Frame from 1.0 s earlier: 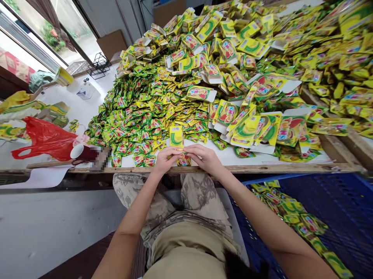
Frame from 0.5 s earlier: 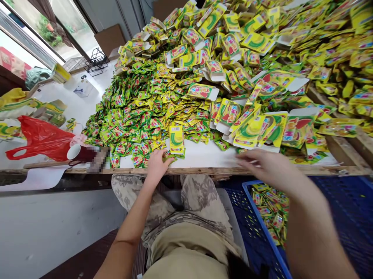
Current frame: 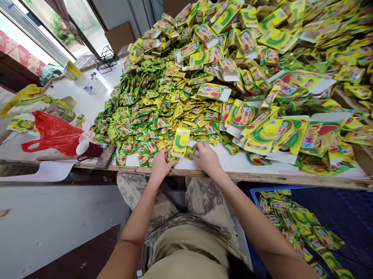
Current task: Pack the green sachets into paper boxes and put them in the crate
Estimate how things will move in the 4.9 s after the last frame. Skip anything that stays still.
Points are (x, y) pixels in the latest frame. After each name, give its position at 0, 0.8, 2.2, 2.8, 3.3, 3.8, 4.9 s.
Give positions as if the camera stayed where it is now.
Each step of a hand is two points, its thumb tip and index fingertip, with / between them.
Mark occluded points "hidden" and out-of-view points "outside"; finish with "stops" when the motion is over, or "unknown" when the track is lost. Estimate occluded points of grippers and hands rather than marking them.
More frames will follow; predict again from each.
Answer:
yellow melon-print paper box: (181, 143) (178, 154) (178, 154) (178, 154) (178, 154) (182, 153) (184, 158)
bunch of yellow-green sachets: hidden (165, 141) (172, 162) (175, 163) (179, 165) (208, 155) (208, 157)
left hand: (177, 162)/(169, 158) (155, 158)/(154, 153) (164, 162)/(170, 156) (171, 162)/(171, 160) (176, 164)/(176, 163) (181, 162)/(176, 147) (189, 164)/(185, 148)
right hand: (193, 154)/(194, 149) (170, 141)/(166, 140) (177, 160)/(183, 160) (175, 166)/(183, 161) (180, 166)/(182, 160) (207, 153)/(210, 155) (207, 154)/(208, 156)

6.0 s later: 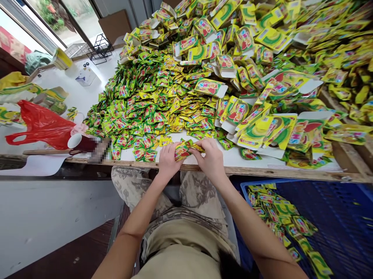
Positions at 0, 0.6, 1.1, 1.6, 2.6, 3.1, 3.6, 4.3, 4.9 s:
left hand: (187, 156)/(180, 144) (188, 158)/(181, 143) (182, 156)/(176, 143) (182, 156)/(177, 146) (186, 148)/(183, 149) (188, 151)/(186, 146) (190, 155)/(186, 147) (181, 142)/(181, 141) (181, 144)/(179, 141)
right hand: (193, 147)/(194, 147) (193, 146)/(193, 145) (192, 147)/(188, 147) (189, 150)/(185, 148) (185, 145)/(178, 146) (187, 146)/(181, 147) (185, 145)/(188, 145) (183, 143)/(185, 141) (182, 144)/(185, 142)

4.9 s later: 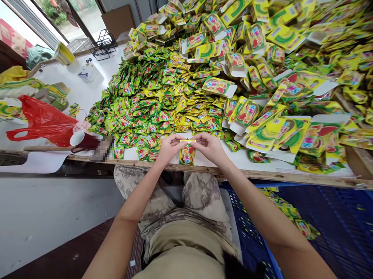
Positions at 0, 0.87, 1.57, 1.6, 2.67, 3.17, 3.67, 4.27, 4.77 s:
yellow melon-print paper box: (187, 153) (187, 152) (271, 203) (276, 207) hidden hidden hidden hidden hidden
bunch of green sachets: hidden hidden (190, 147) (190, 147) (183, 150) (185, 148) (188, 147) (197, 149) (211, 156)
left hand: (188, 144)/(185, 141) (192, 154)/(187, 143) (192, 155)/(190, 144) (189, 152)/(188, 144) (175, 144)/(174, 139) (182, 145)/(182, 142) (182, 146)/(182, 141) (194, 154)/(193, 138) (226, 124)/(234, 111)

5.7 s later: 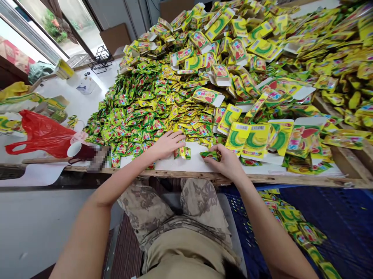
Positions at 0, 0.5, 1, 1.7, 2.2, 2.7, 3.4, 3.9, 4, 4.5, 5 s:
yellow melon-print paper box: (177, 147) (186, 155) (183, 159) (180, 157) (177, 158) (176, 158) (177, 159) stops
bunch of green sachets: (210, 154) (213, 148) (200, 154) (196, 151) (193, 154) (190, 156) (190, 158) stops
left hand: (175, 151)/(185, 148) (180, 159)/(181, 153) (179, 160)/(182, 156) (174, 150)/(177, 151) (168, 146)/(173, 149) stops
right hand: (204, 157)/(209, 154) (206, 150)/(211, 141) (197, 156)/(196, 150) (196, 152)/(198, 150) (191, 155)/(196, 152) (188, 157)/(190, 155) (187, 157)/(190, 156) (194, 154)/(199, 154) (196, 155)/(199, 153) (194, 156)/(199, 157) (190, 161)/(186, 156)

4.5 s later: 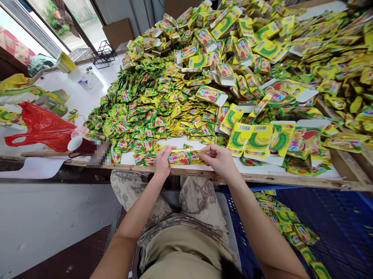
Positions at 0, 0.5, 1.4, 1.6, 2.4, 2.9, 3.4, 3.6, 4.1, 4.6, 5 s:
yellow melon-print paper box: (180, 158) (180, 157) (180, 157) (180, 158) (188, 156) stops
left hand: (170, 145)/(175, 148) (171, 145)/(175, 149) (166, 145)/(175, 149) (166, 146)/(175, 149) (192, 163)/(187, 154) (194, 163)/(189, 155) (194, 160)/(187, 154) (193, 159)/(187, 154) (185, 146)/(185, 152) (186, 146)/(186, 149) (187, 151)/(187, 149)
right hand: (196, 153)/(201, 154) (191, 158)/(188, 154) (190, 156)/(190, 153) (189, 157)/(190, 154) (191, 145)/(187, 145) (190, 148)/(187, 147) (189, 149)/(182, 149) (189, 148)/(185, 150) (189, 152)/(183, 150) (193, 148)/(191, 142) (190, 145)/(182, 146)

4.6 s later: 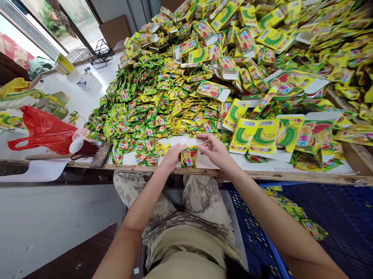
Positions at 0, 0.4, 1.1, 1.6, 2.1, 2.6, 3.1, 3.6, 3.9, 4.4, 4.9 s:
right hand: (195, 146)/(193, 140) (192, 144)/(184, 145) (188, 149)/(182, 145) (188, 149)/(182, 144) (189, 149)/(183, 145) (188, 145)/(183, 145) (190, 148)/(189, 148) (188, 146)/(190, 148) (191, 146)/(191, 149) (198, 147)/(197, 153) (197, 148)/(196, 155)

